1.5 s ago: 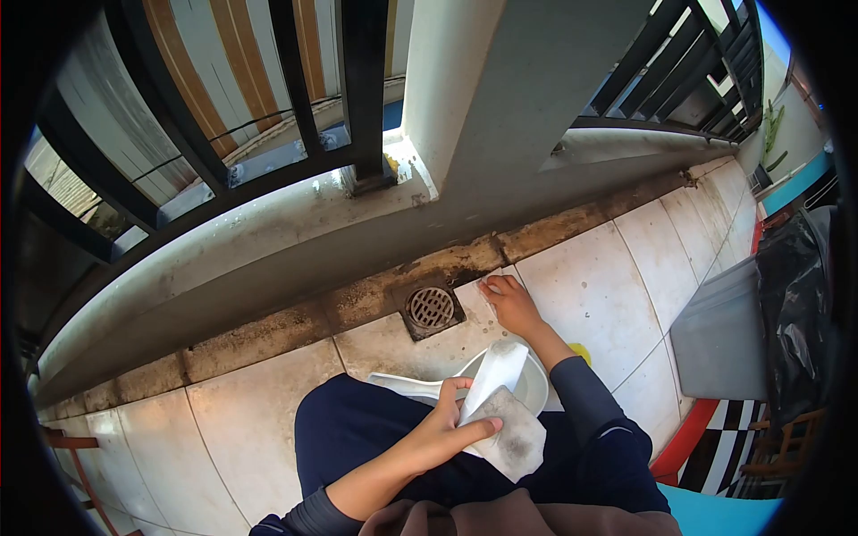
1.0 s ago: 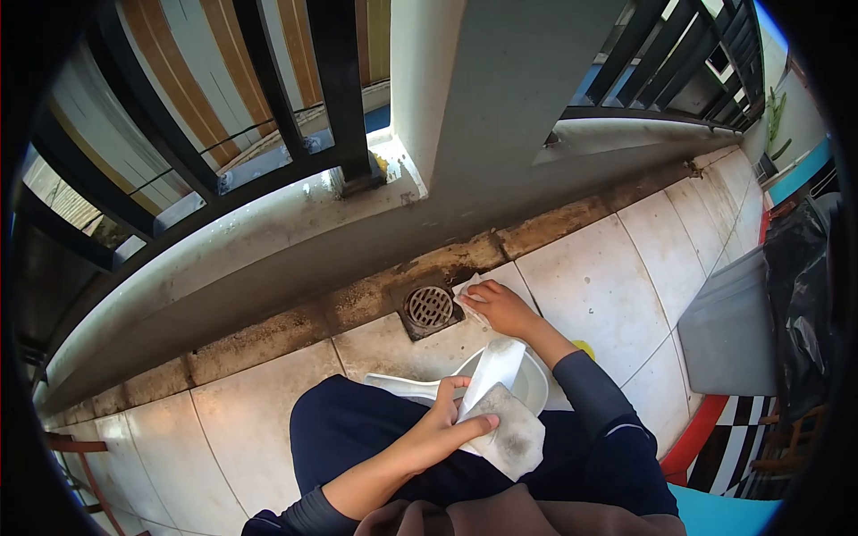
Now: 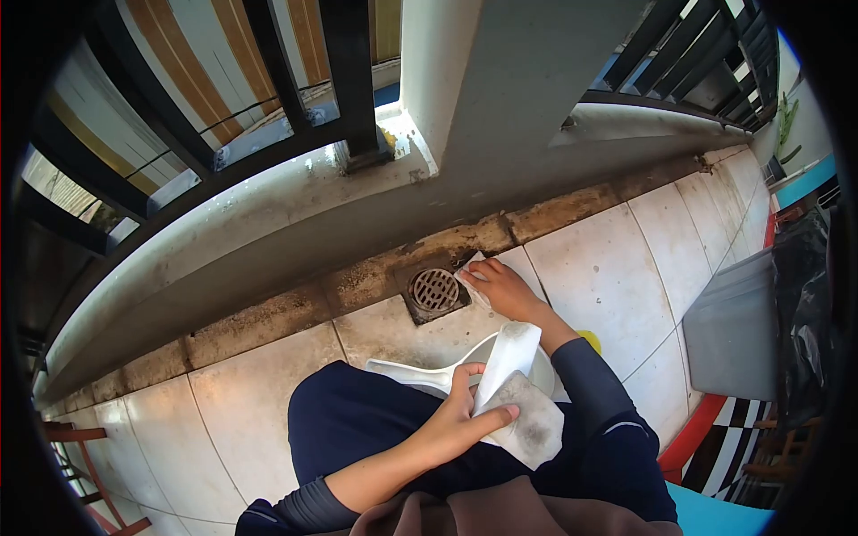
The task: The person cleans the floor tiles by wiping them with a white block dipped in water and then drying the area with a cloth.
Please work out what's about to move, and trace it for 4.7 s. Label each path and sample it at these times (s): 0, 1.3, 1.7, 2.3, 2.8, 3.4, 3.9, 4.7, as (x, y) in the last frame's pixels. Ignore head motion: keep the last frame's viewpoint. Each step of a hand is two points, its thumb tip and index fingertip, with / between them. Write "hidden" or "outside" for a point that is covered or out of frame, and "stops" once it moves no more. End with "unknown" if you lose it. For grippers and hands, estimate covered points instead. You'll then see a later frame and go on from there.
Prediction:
thin white wiping cloth: (471, 275) (471, 277) (487, 292) (488, 286) (488, 287) (478, 273) (498, 267) (500, 268)
right hand: (489, 290)/(464, 274) (492, 295)/(467, 277) (497, 314)/(477, 295) (500, 307)/(479, 290) (497, 314)/(480, 291) (495, 297)/(471, 278) (508, 283)/(493, 260) (506, 293)/(490, 273)

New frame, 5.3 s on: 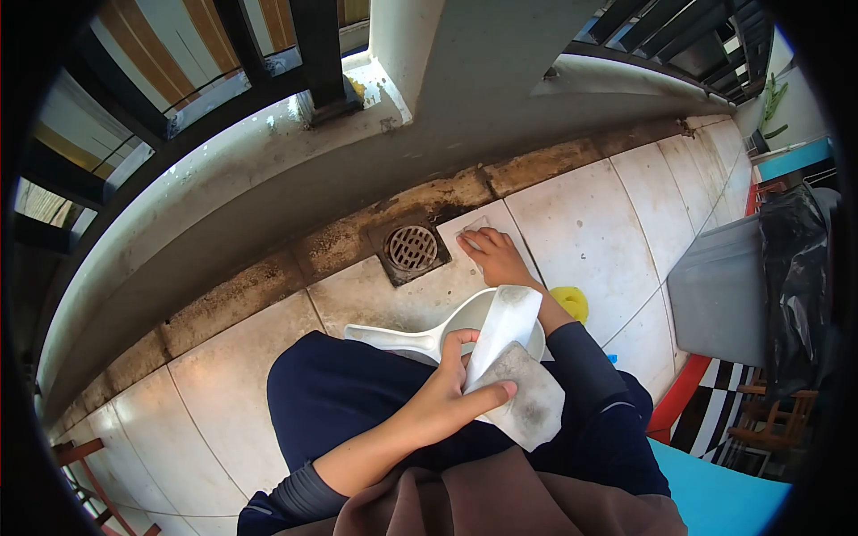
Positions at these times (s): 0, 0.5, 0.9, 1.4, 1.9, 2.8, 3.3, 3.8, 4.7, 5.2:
thin white wiping cloth: (473, 234) (471, 223) (498, 212) (450, 221) (462, 247) (455, 231) (470, 245) (475, 253) (455, 230) (463, 239)
right hand: (484, 257)/(465, 237) (482, 246)/(460, 227) (506, 228)/(492, 203) (470, 245)/(441, 230) (473, 276)/(453, 254) (467, 261)/(447, 238) (475, 278)/(458, 255) (482, 287)/(463, 265) (465, 260)/(446, 236) (469, 270)/(451, 247)

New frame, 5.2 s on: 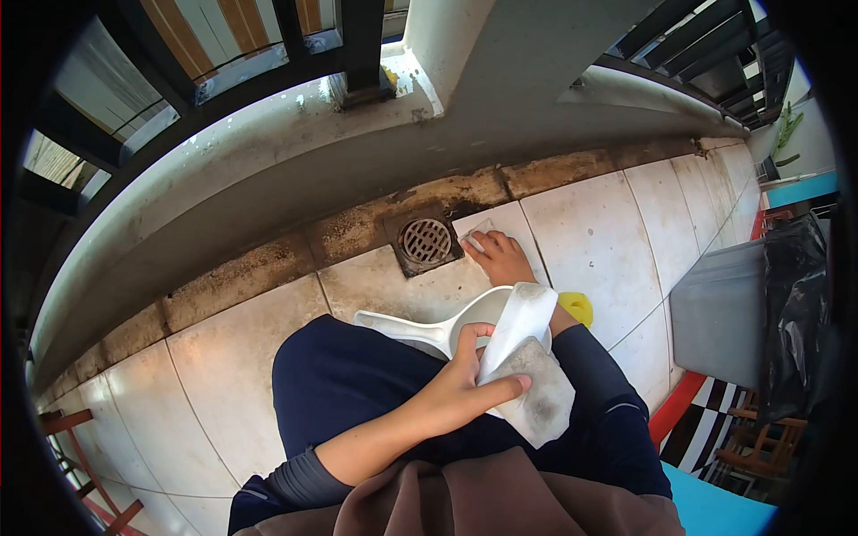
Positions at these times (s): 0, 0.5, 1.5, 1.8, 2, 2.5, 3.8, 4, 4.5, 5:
thin white wiping cloth: (477, 236) (493, 258) (489, 235) (501, 266) (498, 262) (499, 244) (496, 231) (489, 248) (506, 255) (513, 218)
long white sponge block: (519, 328) (513, 327) (452, 243) (439, 262) (437, 267) (477, 268) (533, 348) stops
dirty gray-white sponge pad: (536, 393) (531, 391) hidden hidden hidden hidden (416, 291) stops
left hand: (528, 377)/(499, 337) (525, 381)/(491, 333) (435, 295)/(432, 232) (434, 311)/(419, 257) (446, 304)/(420, 260) (483, 307)/(452, 255) (545, 360)/(529, 341) unknown
right hand: (481, 267)/(466, 243) (494, 292)/(481, 266) (480, 271)/(473, 241) (499, 301)/(485, 276) (493, 293)/(480, 267) (490, 275)/(479, 248) (496, 258)/(478, 234) (491, 274)/(475, 250) (501, 287)/(492, 260) (511, 243)/(503, 217)

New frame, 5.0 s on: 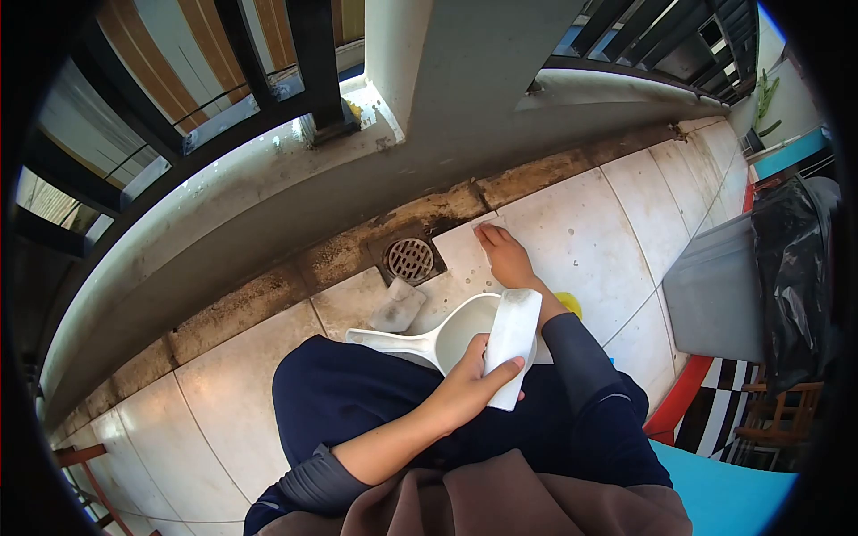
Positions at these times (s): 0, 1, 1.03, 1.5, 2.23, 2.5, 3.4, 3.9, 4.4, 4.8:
thin white wiping cloth: (488, 228) (505, 237) (505, 232) (510, 244) (504, 244) (502, 240) (509, 271) (513, 290) stops
long white sponge block: (511, 347) (516, 353) (514, 353) (509, 348) (513, 349) (517, 354) (544, 310) (513, 244) (494, 242) (484, 246)
left hand: (522, 356)/(509, 344) (525, 365)/(514, 351) (524, 364)/(512, 350) (520, 359)/(508, 343) (523, 360)/(511, 344) (528, 363)/(514, 351) (542, 341)/(516, 292) (439, 349)/(419, 325) (445, 361)/(428, 338) (446, 361)/(430, 334)
right hand: (491, 252)/(480, 229) (499, 261)/(493, 237) (499, 256)/(493, 232) (502, 269)/(498, 244) (500, 271)/(494, 245) (498, 262)/(490, 238) (548, 319)/(524, 294) (510, 263)/(525, 234) (493, 256)/(501, 232) (487, 258)/(496, 234)

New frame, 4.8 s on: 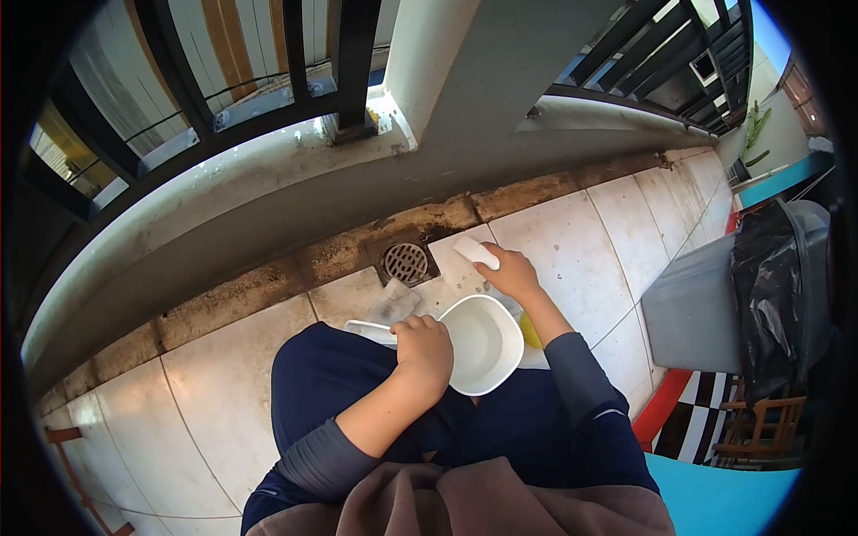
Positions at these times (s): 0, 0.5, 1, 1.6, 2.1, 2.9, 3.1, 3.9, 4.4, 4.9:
long white sponge block: (477, 253) (477, 250) (487, 242) (484, 245) (473, 261) (498, 254) (488, 263) (485, 253) stops
left hand: (440, 356)/(425, 330) (434, 350)/(426, 330) (430, 350)/(425, 331) (429, 348)/(424, 332) (436, 353)/(425, 330) (436, 356)/(424, 330) (436, 355)/(424, 330) (431, 335)/(434, 325) (434, 330)/(442, 322) (435, 337)/(442, 326)

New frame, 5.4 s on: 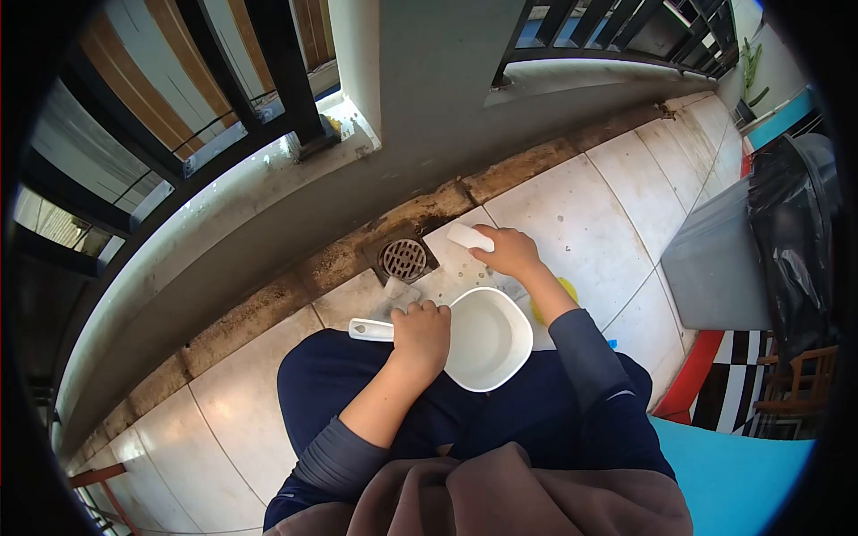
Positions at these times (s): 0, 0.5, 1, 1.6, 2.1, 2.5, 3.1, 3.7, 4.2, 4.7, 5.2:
long white sponge block: (471, 237) (460, 254) (466, 242) (475, 241) (482, 252) (498, 227) (487, 221) (466, 226) (475, 240) (497, 235) (488, 253)
right hand: (473, 254)/(476, 231) (468, 268)/(465, 241) (468, 259)/(469, 234) (477, 255)/(483, 232) (488, 267)/(490, 242) (497, 242)/(507, 222) (485, 239)/(494, 218) (467, 239)/(475, 216) (478, 256)/(484, 233) (495, 253)/(502, 232) (493, 268)/(497, 247)

